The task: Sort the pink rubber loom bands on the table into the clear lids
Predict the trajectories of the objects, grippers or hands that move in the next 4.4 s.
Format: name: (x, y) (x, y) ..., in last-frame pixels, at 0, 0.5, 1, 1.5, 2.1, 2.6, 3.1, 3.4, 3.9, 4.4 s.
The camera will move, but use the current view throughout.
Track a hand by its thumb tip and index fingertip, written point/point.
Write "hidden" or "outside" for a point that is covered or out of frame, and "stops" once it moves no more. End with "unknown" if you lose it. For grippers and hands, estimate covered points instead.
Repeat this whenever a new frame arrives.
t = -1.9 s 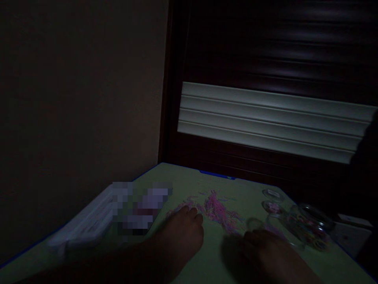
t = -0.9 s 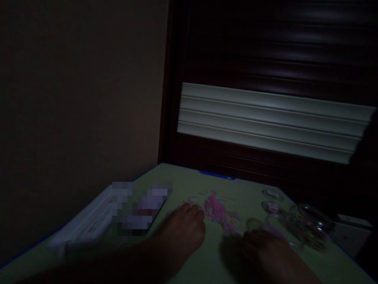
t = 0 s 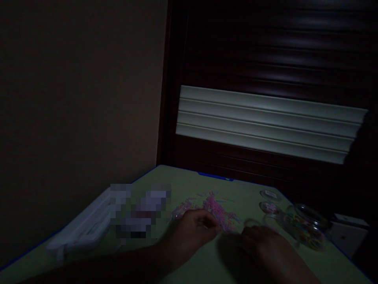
pink rubber loom band: (220, 229) (224, 242) (229, 243) (230, 235) hidden hidden hidden hidden hidden hidden
left hand: (220, 230)/(218, 229) (226, 243)/(224, 240) (226, 245)/(225, 243) (223, 237)/(222, 236) (218, 231)/(217, 234) (219, 232)/(217, 236) (219, 234)/(217, 238) (219, 240)/(219, 242) (214, 243)/(218, 246) (185, 215)/(188, 222)
right hand: (246, 248)/(238, 251) (241, 250)/(233, 250) (241, 252)/(233, 255) (249, 247)/(239, 250) (300, 231)/(281, 222) (302, 234)/(285, 233) (288, 229)/(272, 220) (255, 231)/(248, 231) (244, 256)/(239, 261) (243, 255)/(238, 261)

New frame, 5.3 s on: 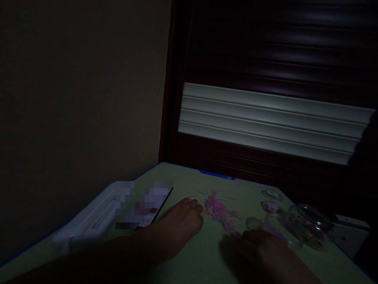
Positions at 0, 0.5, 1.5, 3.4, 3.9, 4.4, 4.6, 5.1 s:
pink rubber loom band: hidden (213, 218) (228, 235) hidden hidden hidden hidden hidden
left hand: (194, 226)/(197, 229) (211, 220)/(214, 227) (228, 237)/(227, 239) (227, 239)/(225, 243) (215, 226)/(217, 231) (190, 211)/(190, 218) (188, 222)/(182, 226) (185, 228)/(187, 229)
right hand: (244, 255)/(238, 260) (244, 254)/(239, 259) (235, 252)/(234, 254) (300, 238)/(279, 233) (258, 243)/(244, 246) (244, 253)/(237, 259) (243, 253)/(238, 258) (239, 257)/(237, 264)

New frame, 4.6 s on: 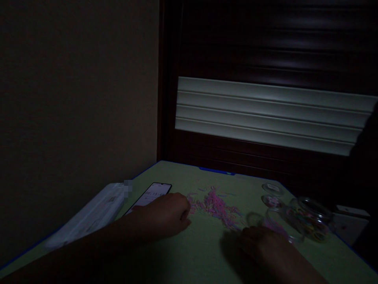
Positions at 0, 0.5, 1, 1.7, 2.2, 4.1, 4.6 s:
left hand: (188, 220)/(181, 224) (184, 226)/(186, 227) (185, 226)/(188, 228) (217, 237)/(220, 243) (216, 245)/(221, 247) (221, 236)/(222, 240) (221, 235)/(221, 240)
right hand: (244, 248)/(239, 253) (240, 252)/(238, 259) (240, 254)/(237, 260) (247, 244)/(238, 246) (248, 248)/(232, 244) unknown

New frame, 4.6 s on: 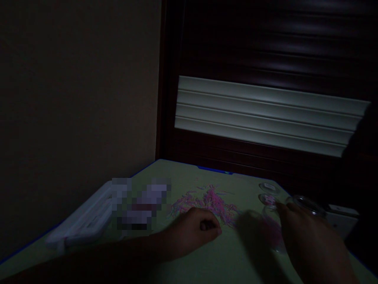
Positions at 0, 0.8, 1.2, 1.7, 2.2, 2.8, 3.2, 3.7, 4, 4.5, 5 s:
pink rubber loom band: hidden hidden (222, 227) (226, 232) (229, 231) (242, 223) hidden hidden hidden hidden hidden
left hand: (220, 231)/(220, 236) (220, 232)/(220, 235) (219, 236)/(222, 240) (220, 244)/(226, 244) (220, 244)/(226, 244) (223, 243)/(225, 245) (222, 242)/(223, 244) (222, 243)/(223, 244) (222, 243)/(223, 244) (222, 243)/(223, 245) (195, 211)/(195, 219)
right hand: (294, 222)/(278, 212) (254, 228)/(237, 221) (245, 241)/(223, 230) (244, 245)/(231, 244) (247, 244)/(237, 248) (252, 230)/(245, 236) (284, 220)/(272, 210) (291, 223)/(275, 208) (288, 224)/(274, 213) (257, 231)/(248, 233) (245, 243)/(238, 246)

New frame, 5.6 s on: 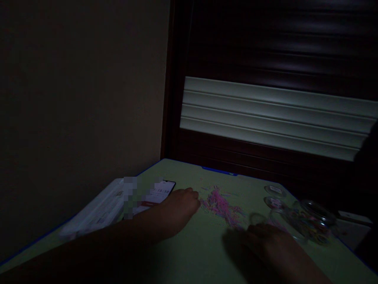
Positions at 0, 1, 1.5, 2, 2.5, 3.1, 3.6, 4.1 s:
pink rubber loom band: hidden hidden hidden (219, 222) (226, 226) (232, 227) (235, 226) (283, 210)
left hand: (192, 207)/(194, 214) (194, 212)/(201, 216) (203, 210)/(208, 217) (221, 219)/(221, 221) (230, 224)/(228, 226) (230, 229)/(230, 231) stops
right hand: (251, 246)/(243, 249) (250, 247)/(242, 250) (248, 244)/(243, 250) (248, 245)/(246, 251) (241, 246)/(239, 249) (252, 243)/(239, 242) (255, 236)/(244, 239) (302, 228)/(282, 210)

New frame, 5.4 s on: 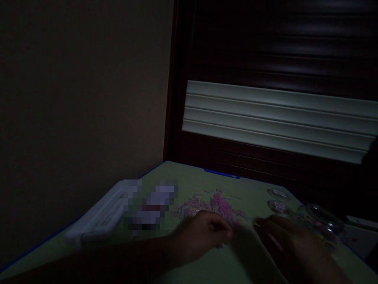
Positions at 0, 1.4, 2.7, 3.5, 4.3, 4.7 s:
left hand: (234, 237)/(234, 239) (184, 205)/(185, 209) (188, 201)/(187, 207) unknown
right hand: (268, 233)/(256, 233) (252, 254)/(247, 259) (251, 254)/(247, 260) (251, 255)/(247, 258) (253, 251)/(246, 255) (248, 252)/(237, 254)

